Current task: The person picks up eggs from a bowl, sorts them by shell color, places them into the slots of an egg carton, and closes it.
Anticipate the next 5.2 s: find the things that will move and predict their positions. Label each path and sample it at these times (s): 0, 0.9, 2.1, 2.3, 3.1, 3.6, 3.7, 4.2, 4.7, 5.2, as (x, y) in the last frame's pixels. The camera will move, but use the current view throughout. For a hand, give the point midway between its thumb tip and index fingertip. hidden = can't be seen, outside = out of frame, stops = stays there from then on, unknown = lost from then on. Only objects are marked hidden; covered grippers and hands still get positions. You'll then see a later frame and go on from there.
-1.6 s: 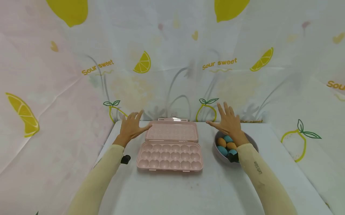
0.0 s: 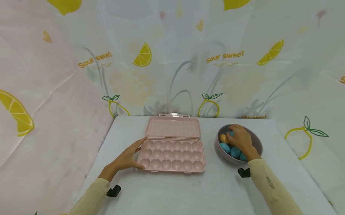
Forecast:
orange egg: (223, 139) (222, 137) (222, 133) (222, 130) (184, 125) (163, 132) (159, 134) (151, 139) (148, 143) (148, 144)
right hand: (226, 131) (224, 138) (224, 135) (223, 132) (179, 126) (158, 133) (155, 135) (147, 139) (144, 143) (144, 144)

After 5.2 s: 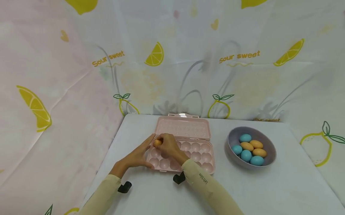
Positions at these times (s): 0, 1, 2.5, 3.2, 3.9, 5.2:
orange egg: (256, 144) (256, 144) (254, 144) (251, 142) (243, 128) (194, 128)
right hand: (153, 143) (187, 122) (254, 144) (251, 144) (242, 129) (190, 129)

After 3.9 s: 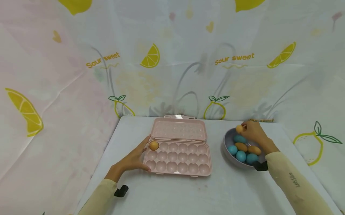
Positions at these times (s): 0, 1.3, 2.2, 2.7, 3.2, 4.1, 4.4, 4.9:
orange egg: (239, 129) (190, 129) (165, 143) (163, 145) stops
right hand: (238, 129) (186, 130) (160, 144) (158, 146) (158, 146) (192, 129) (213, 126) (239, 134)

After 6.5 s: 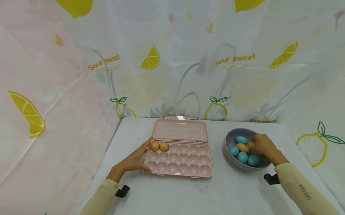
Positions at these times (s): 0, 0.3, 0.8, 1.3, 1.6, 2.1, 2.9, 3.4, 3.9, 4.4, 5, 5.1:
orange egg: (251, 145) (246, 138) (227, 127) (206, 125) (194, 128) (183, 136) (175, 143) (174, 147) stops
right hand: (250, 146) (246, 139) (225, 127) (203, 125) (190, 128) (179, 136) (172, 143) (170, 146) (175, 141) (202, 130) (234, 133) (236, 135)

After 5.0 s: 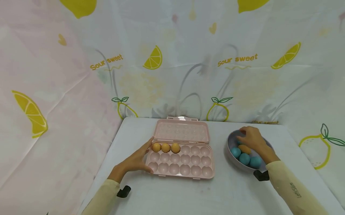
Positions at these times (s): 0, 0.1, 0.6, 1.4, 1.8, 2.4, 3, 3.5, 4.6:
orange egg: (244, 149) (244, 149) (243, 148) (243, 148) (242, 145) (231, 135) (210, 133) (192, 141) (185, 149)
right hand: (236, 134) (238, 136) (241, 147) (241, 149) (240, 145) (228, 134) (206, 132) (188, 142) (181, 149)

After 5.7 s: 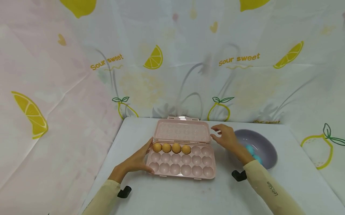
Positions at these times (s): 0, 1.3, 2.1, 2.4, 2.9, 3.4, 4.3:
blue egg: (250, 149) (248, 151) (247, 149) (246, 147) (237, 133) (217, 129) (177, 144)
right hand: (209, 132) (242, 146) (247, 151) (245, 149) (234, 135) (213, 129) (171, 144)

